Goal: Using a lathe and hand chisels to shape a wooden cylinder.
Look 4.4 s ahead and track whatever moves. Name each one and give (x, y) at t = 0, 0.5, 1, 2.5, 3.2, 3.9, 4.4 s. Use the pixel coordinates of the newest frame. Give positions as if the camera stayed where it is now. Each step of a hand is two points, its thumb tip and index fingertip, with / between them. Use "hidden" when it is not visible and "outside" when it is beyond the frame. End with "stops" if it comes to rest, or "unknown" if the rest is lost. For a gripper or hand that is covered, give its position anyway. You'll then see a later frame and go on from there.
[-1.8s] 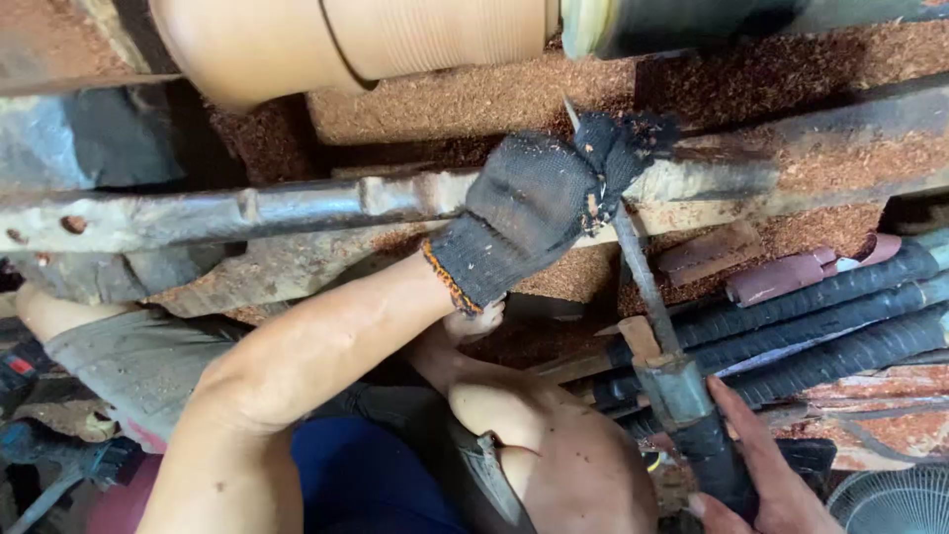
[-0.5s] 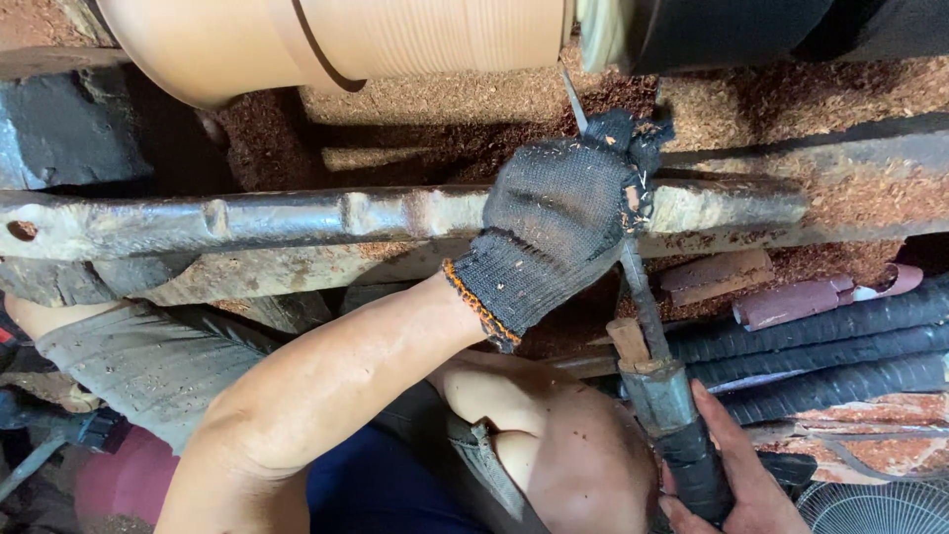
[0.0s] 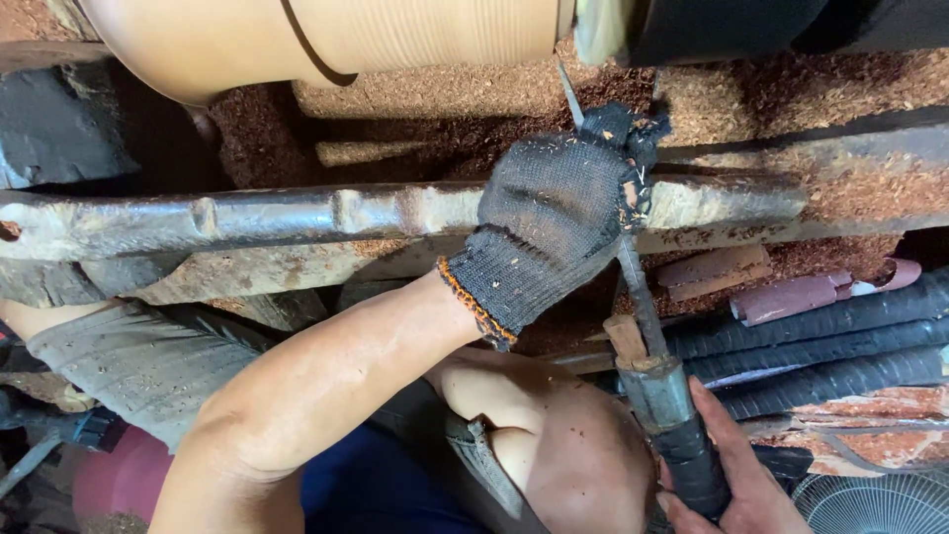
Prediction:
pointed chisel with black-wrapped handle: (682, 448) (680, 444) (678, 439) (673, 429) (666, 423) (656, 417) (650, 415)
left hand: (626, 182)/(629, 156) (624, 184)/(620, 167) (625, 198)/(619, 179) (621, 186)/(610, 178) (632, 172)/(638, 148) (612, 196)/(635, 155) (613, 188)/(636, 144)
right hand: (663, 494)/(693, 388) (662, 490)/(693, 380) (660, 482)/(687, 377) (655, 472)/(682, 365) (654, 461)/(685, 360) (644, 466)/(669, 358) (638, 455)/(663, 354)

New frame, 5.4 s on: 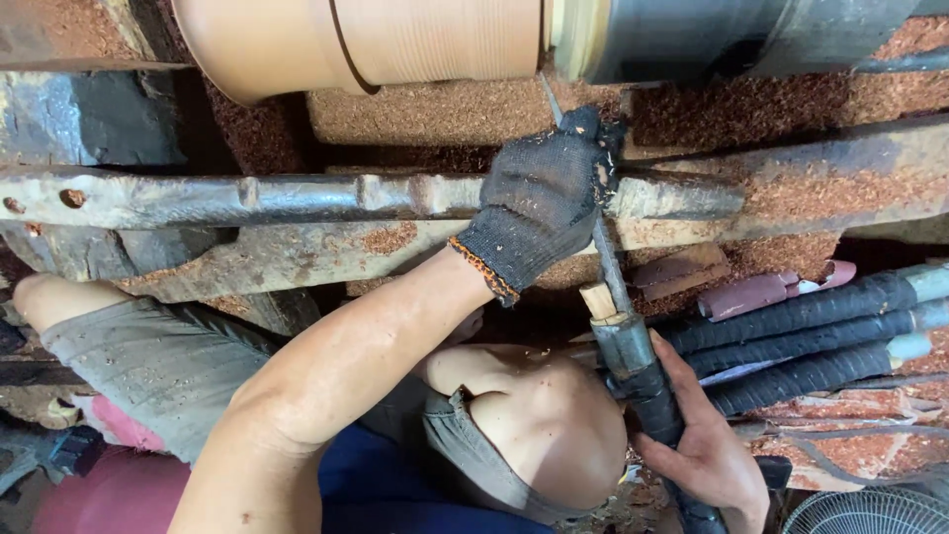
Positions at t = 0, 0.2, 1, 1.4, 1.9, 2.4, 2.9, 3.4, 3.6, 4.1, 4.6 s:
pointed chisel with black-wrapped handle: (649, 398) (643, 394) (633, 400) (633, 397) (642, 400) (642, 397) (635, 397) (639, 399) (641, 397) (631, 400) (625, 398)
left hand: (595, 173)/(589, 147) (594, 179)/(591, 155) (595, 177)/(595, 158) (593, 180)/(588, 155) (594, 184)/(598, 149) (582, 189)/(600, 157) (587, 184)/(594, 156) (592, 180)/(582, 176) (590, 182)/(582, 167) (579, 188)/(581, 160) (584, 185)/(593, 158)
right hand: (639, 445)/(651, 341) (636, 440)/(649, 340) (625, 446)/(639, 345) (624, 443)/(639, 344) (634, 454)/(649, 346) (626, 450)/(642, 343) (620, 443)/(638, 342) (625, 445)/(645, 341) (628, 447)/(642, 341) (625, 440)/(643, 337) (613, 441)/(633, 340)

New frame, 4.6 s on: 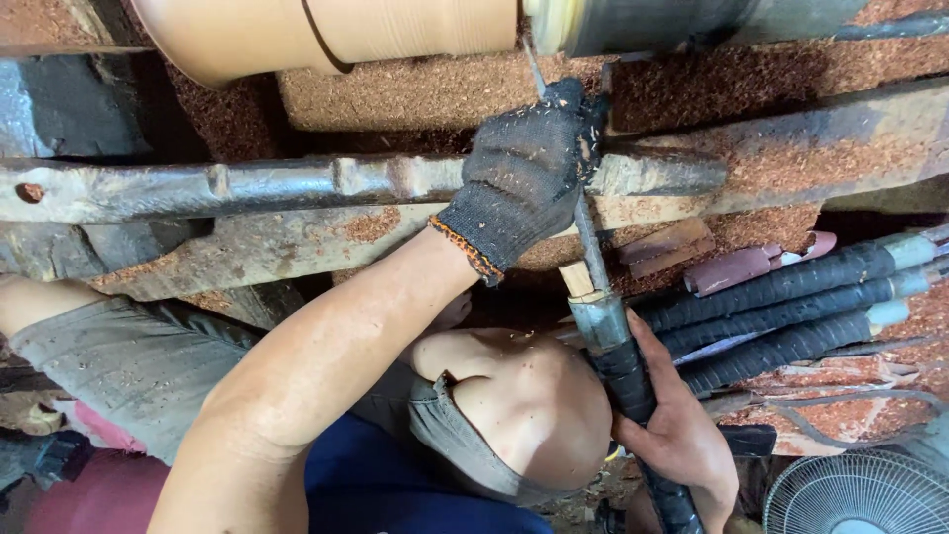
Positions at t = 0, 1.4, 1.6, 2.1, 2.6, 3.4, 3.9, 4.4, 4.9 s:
pointed chisel with black-wrapped handle: (623, 374) (593, 472) (632, 474) (763, 422) (853, 457) (773, 374) stops
bent-tip chisel with black-wrapped handle: (778, 317) (778, 317) (778, 317) (778, 317) (778, 317) (760, 282) (755, 344) outside (530, 471)
right hand: (615, 421)/(633, 316) (564, 502)/(603, 417) (591, 478)/(651, 431) (818, 405)/(804, 389) (799, 494)/(799, 432) (599, 313)/(652, 314) (601, 349)/(622, 344) (638, 452)/(638, 429) (502, 437)/(550, 360)

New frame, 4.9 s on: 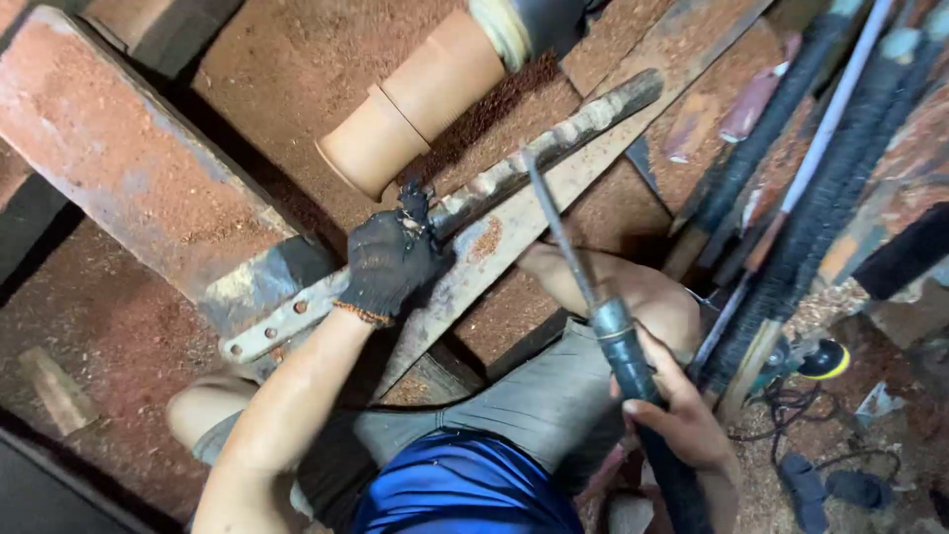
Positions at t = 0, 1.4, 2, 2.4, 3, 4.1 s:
bent-tip chisel with black-wrapped handle: (652, 418) (564, 371) (577, 357) (565, 365) (556, 368) (567, 359)
left hand: (440, 235)/(419, 211) (502, 215)/(503, 187) (496, 218)/(502, 180) (491, 217)/(501, 185) (502, 223)/(497, 188) (493, 217)/(495, 192)
right hand: (628, 411)/(633, 329) (586, 472)/(611, 384) (610, 465)/(627, 379) (592, 474)/(611, 379) (572, 464)/(594, 371) (610, 477)/(628, 382)

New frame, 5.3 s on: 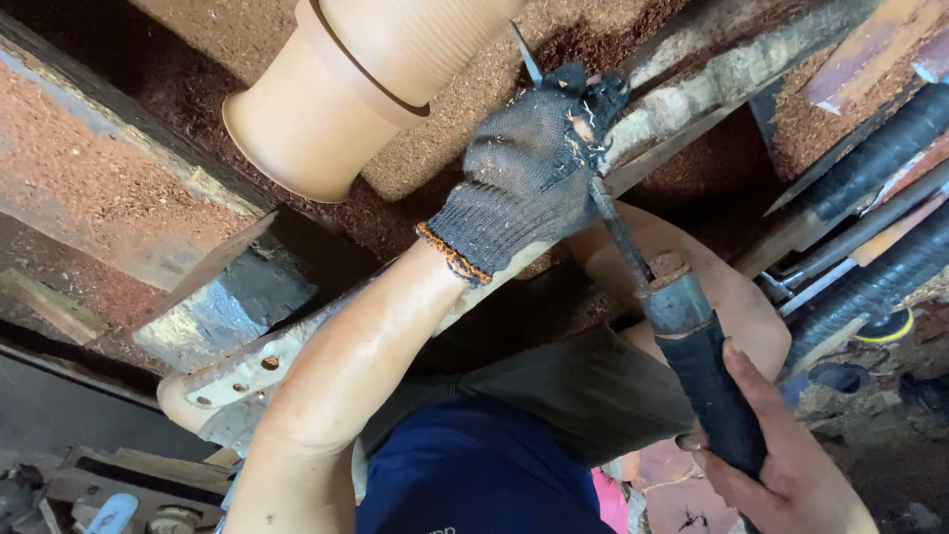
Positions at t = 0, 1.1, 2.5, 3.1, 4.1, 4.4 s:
bent-tip chisel with black-wrapped handle: (712, 386) (747, 380) (762, 324) (766, 306) (737, 347) (715, 357)
left hand: (591, 154)/(592, 138) (596, 155)/(610, 115) (592, 152)/(590, 132) (577, 141)/(570, 124) (595, 130)/(587, 114) (589, 148)/(578, 133)
right hand: (709, 467)/(735, 360) (746, 451)/(775, 343) (795, 412)/(791, 294) (806, 389)/(781, 271) (774, 428)/(768, 313) (730, 431)/(735, 319)

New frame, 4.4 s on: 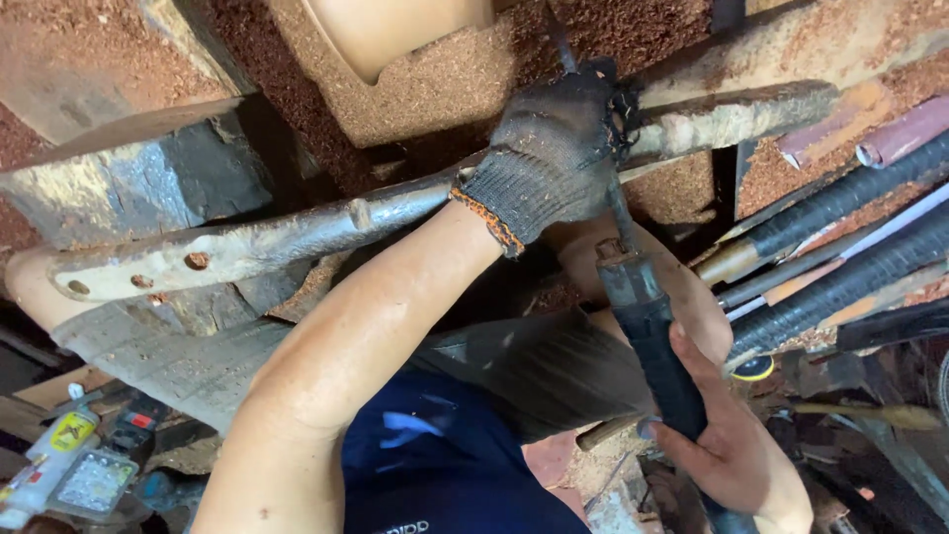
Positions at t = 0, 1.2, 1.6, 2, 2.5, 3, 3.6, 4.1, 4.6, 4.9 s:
bent-tip chisel with black-wrapped handle: (661, 359) (596, 379) (616, 377) (638, 361) (674, 346) (683, 343) (648, 356) (605, 365) (598, 379) (607, 394)
left hand: (594, 148)/(585, 132) (628, 135)/(644, 100) (631, 138)/(644, 111) (598, 136)/(589, 114) (601, 120)/(599, 102) (595, 124)/(582, 103) (620, 129)/(619, 111) (624, 140)/(635, 117) (618, 163)/(659, 125) outside
right hand: (655, 427)/(677, 330) (565, 423)/(618, 338) (588, 428)/(628, 340) (620, 420)/(646, 324) (677, 417)/(683, 322) (685, 416)/(692, 317) (633, 412)/(660, 314) (580, 413)/(621, 329) (568, 419)/(612, 340) (588, 437)/(636, 369)

